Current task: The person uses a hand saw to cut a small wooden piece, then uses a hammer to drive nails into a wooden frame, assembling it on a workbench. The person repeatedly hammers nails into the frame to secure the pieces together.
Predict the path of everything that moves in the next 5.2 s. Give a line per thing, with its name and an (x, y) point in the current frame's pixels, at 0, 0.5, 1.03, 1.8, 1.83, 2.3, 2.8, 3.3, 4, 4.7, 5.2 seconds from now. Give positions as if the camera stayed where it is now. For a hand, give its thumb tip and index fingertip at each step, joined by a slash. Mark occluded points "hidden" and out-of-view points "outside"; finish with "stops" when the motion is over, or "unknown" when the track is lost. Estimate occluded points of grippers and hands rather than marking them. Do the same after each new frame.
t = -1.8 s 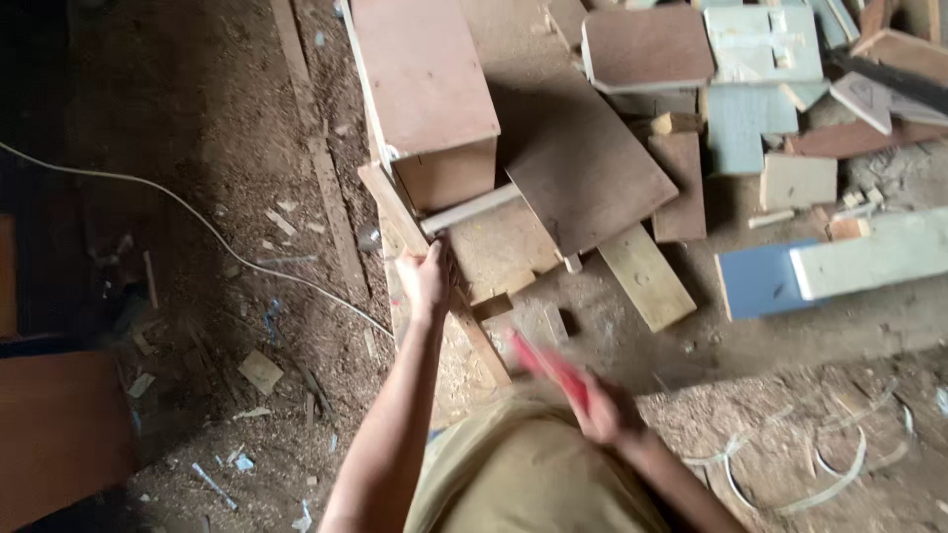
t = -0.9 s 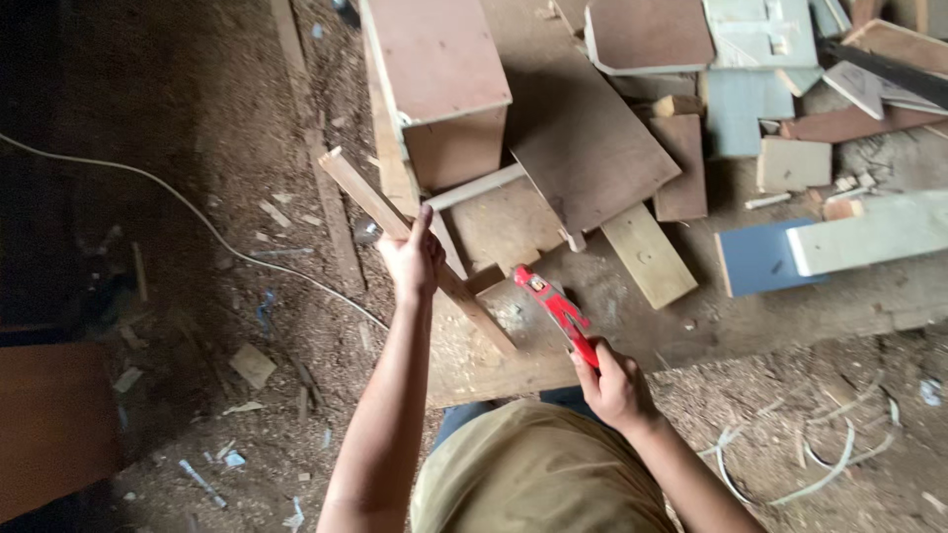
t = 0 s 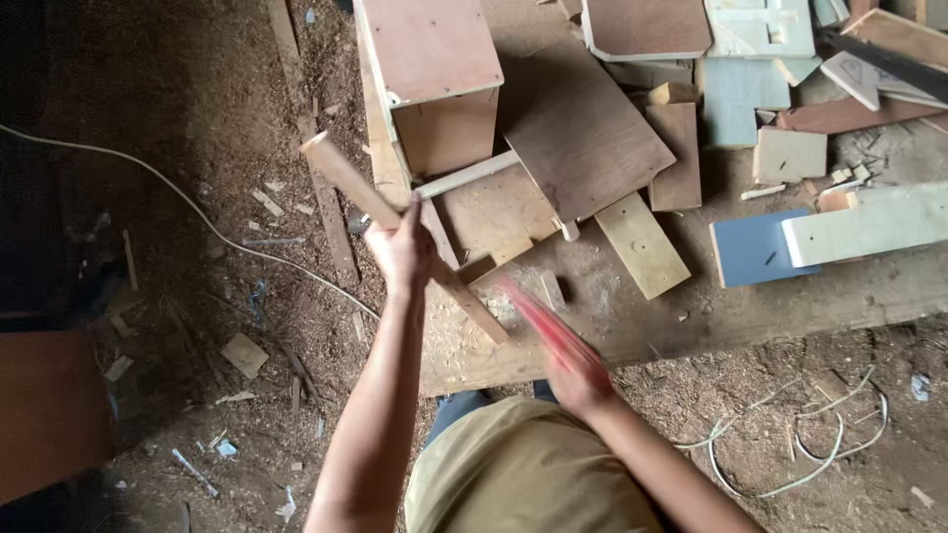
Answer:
red claw hammer: (548, 329) (701, 404) (620, 336) (651, 383) (645, 388) (573, 307) (584, 309) (572, 326) (555, 322) (567, 325) (566, 329)
long wooden strip with nails and attached block: (415, 246) (411, 254) (409, 250) (407, 235) (408, 232) (393, 245) (431, 240) (447, 284) (454, 308) (481, 309) (491, 316)
left hand: (418, 197)/(418, 222) (411, 207)/(411, 232) (415, 209)/(406, 230) (396, 199)/(401, 218) (400, 195)/(404, 218) (392, 207)/(384, 232) (423, 220)/(419, 199) (413, 263)/(414, 255) (430, 321)/(438, 321) (494, 321)/(497, 292) (510, 323)/(495, 294)
right hand: (534, 336)/(540, 336) (591, 377)/(587, 361) (588, 357)/(590, 352) (585, 367)/(582, 357) (570, 355)/(570, 346) (570, 332)/(572, 327) (580, 347)/(579, 347) (572, 368)/(581, 341) (556, 359)/(570, 337) (571, 363)/(585, 340) (572, 366)/(587, 343)

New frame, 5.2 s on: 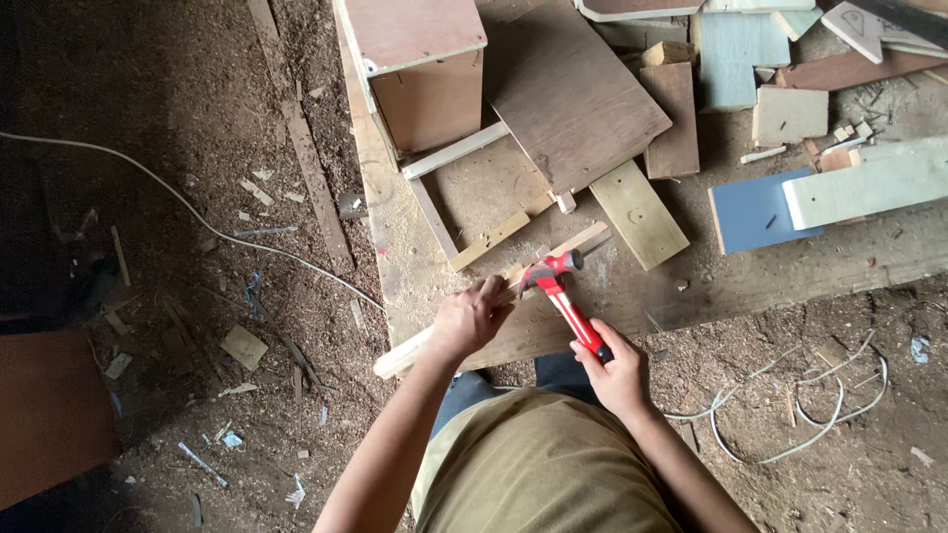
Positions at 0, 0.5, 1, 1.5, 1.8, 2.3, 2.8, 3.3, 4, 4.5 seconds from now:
long wooden strip with nails and attached block: (492, 299) (507, 299) (496, 321) (496, 323) (495, 328) (486, 326) (483, 303) (482, 311) (477, 308) (471, 340)
left hand: (511, 305)/(496, 276) (519, 312)/(499, 302) (496, 297)/(511, 318) (500, 300)/(514, 330) (523, 347)/(514, 308) (512, 321)/(502, 318) (497, 304)/(490, 308) (493, 301)/(495, 293) (497, 300)/(487, 291) (492, 334)/(496, 325)
right hand: (576, 346)/(590, 322) (578, 341)/(590, 318) (569, 342)/(584, 334) (572, 334)/(573, 324) (572, 329)/(569, 320) (573, 340)/(577, 331) (576, 337)/(573, 305) (576, 338)/(574, 313) (581, 340)/(589, 330) (569, 329)/(570, 299)

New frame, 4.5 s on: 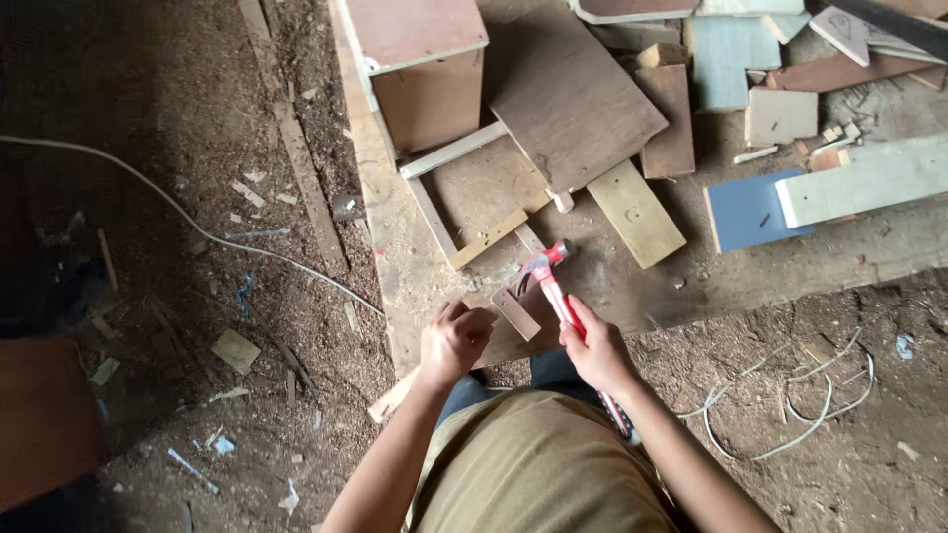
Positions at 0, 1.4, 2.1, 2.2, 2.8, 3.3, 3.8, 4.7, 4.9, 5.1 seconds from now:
red claw hammer: (560, 306) (523, 270) (516, 282) (516, 285) (528, 282) (546, 262) (537, 265) (538, 288) (537, 281) (543, 287)
long wooden strip with nails and attached block: (467, 333) (491, 279) (493, 276) (495, 279) (494, 268) (495, 264) (499, 268) (505, 262) stops
left hand: (487, 327)/(492, 318) (490, 273)/(479, 265) (492, 266)/(488, 260) (490, 264)/(488, 261) (498, 265)/(488, 262) (493, 264)/(483, 258) (498, 267)/(486, 264) stops
right hand: (564, 322)/(564, 291) (516, 295)/(532, 258) (513, 299)/(525, 267) (514, 301)/(523, 268) (526, 302)/(535, 273) (548, 273)/(551, 250) (523, 282)/(546, 249) (529, 316)/(551, 273) (531, 309)/(551, 268) (538, 315)/(552, 268)

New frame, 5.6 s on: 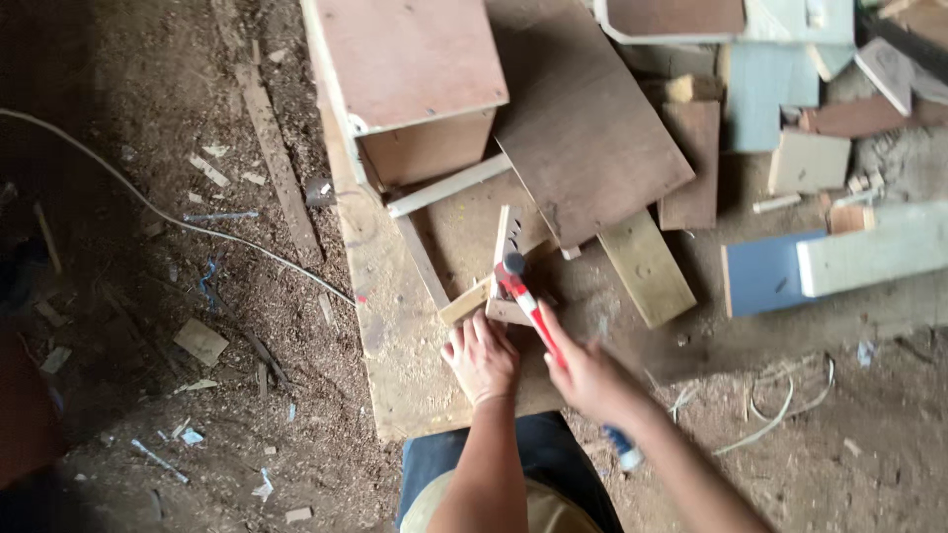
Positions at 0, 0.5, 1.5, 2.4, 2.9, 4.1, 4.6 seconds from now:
red claw hammer: (544, 330) (518, 315) (530, 286) (498, 315) (535, 344) (585, 349) (569, 360)
long wooden strip with nails and attached block: (493, 317) (494, 308) (495, 309) (496, 305) (492, 309) (437, 324) (437, 331)
left hand: (496, 318)/(484, 307) (500, 318)/(485, 305) (496, 320)/(481, 306) (496, 315)/(485, 312) (493, 312)/(486, 306) (466, 318)/(471, 297) (463, 329)/(456, 308)
right hand: (551, 358)/(549, 296) (532, 351)/(525, 295) (548, 329)/(537, 266) (518, 353)/(503, 292) (535, 381)/(522, 307) (584, 388)/(582, 317) (563, 396)/(569, 335)

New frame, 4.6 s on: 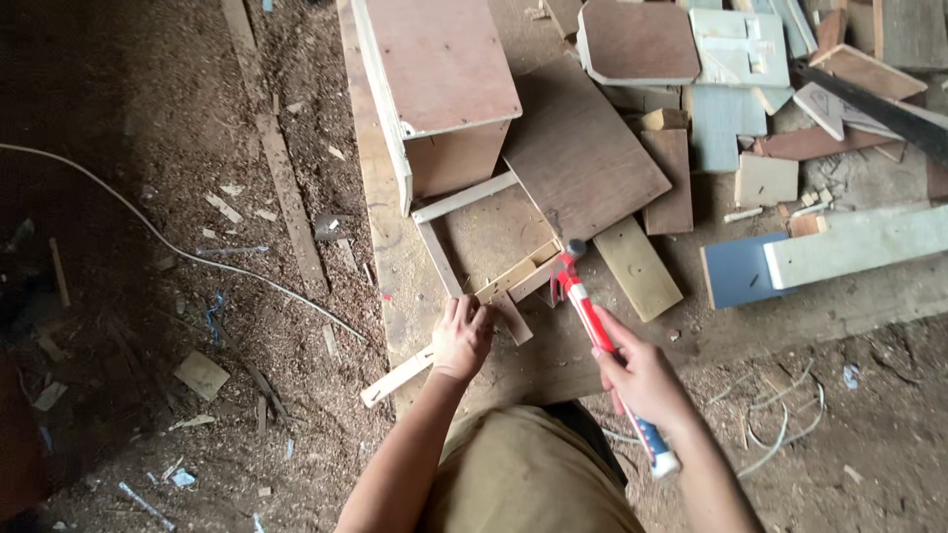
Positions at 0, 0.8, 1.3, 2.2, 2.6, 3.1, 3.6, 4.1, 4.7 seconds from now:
red claw hammer: (595, 327) (590, 328) (593, 325) (606, 328) (601, 330) (577, 337) (591, 349) (569, 341) (551, 332)
long wooden strip with nails and attached block: (468, 327) (453, 344) (423, 356) (448, 337) (464, 348) (467, 330) (470, 343) (472, 322) (475, 325)
left hand: (491, 325)/(485, 306) (469, 350)/(465, 325) (436, 350)/(438, 338) (465, 328)/(468, 317) (475, 352)/(481, 328) (488, 336)/(479, 290) (479, 349)/(478, 324) (487, 329)/(489, 305) (486, 324)/(486, 318)
right hand: (594, 358)/(593, 307) (590, 355)/(584, 303) (592, 353)/(591, 299) (601, 360)/(609, 307) (599, 363)/(605, 311) (573, 368)/(575, 315) (583, 377)/(590, 325) (567, 374)/(569, 322) (548, 357)/(547, 307)

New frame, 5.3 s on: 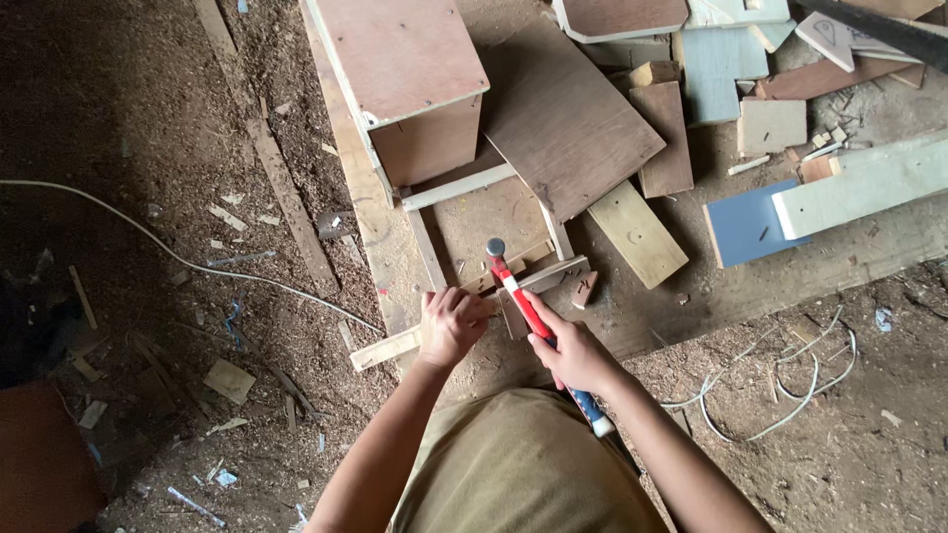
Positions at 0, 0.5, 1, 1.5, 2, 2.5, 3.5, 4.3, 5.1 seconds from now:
red claw hammer: (533, 318) (536, 327) (535, 319) (533, 305) (540, 312) (579, 319) (555, 317) (556, 337) (610, 326)
left hand: (481, 317)/(477, 303) (483, 319)/(477, 305) (488, 319)/(478, 301) (488, 299)/(478, 288) (476, 289)/(471, 280) (481, 304)/(475, 288) (484, 328)/(482, 303) (489, 334)/(492, 316) (491, 332)/(491, 324)
right hand: (531, 343)/(527, 287) (533, 355)/(533, 302) (535, 345)/(533, 293) (559, 303)/(526, 304) (544, 334)/(541, 332) (573, 343)/(572, 301) (563, 351)/(563, 330) (564, 357)/(568, 349) (618, 343)/(614, 323)

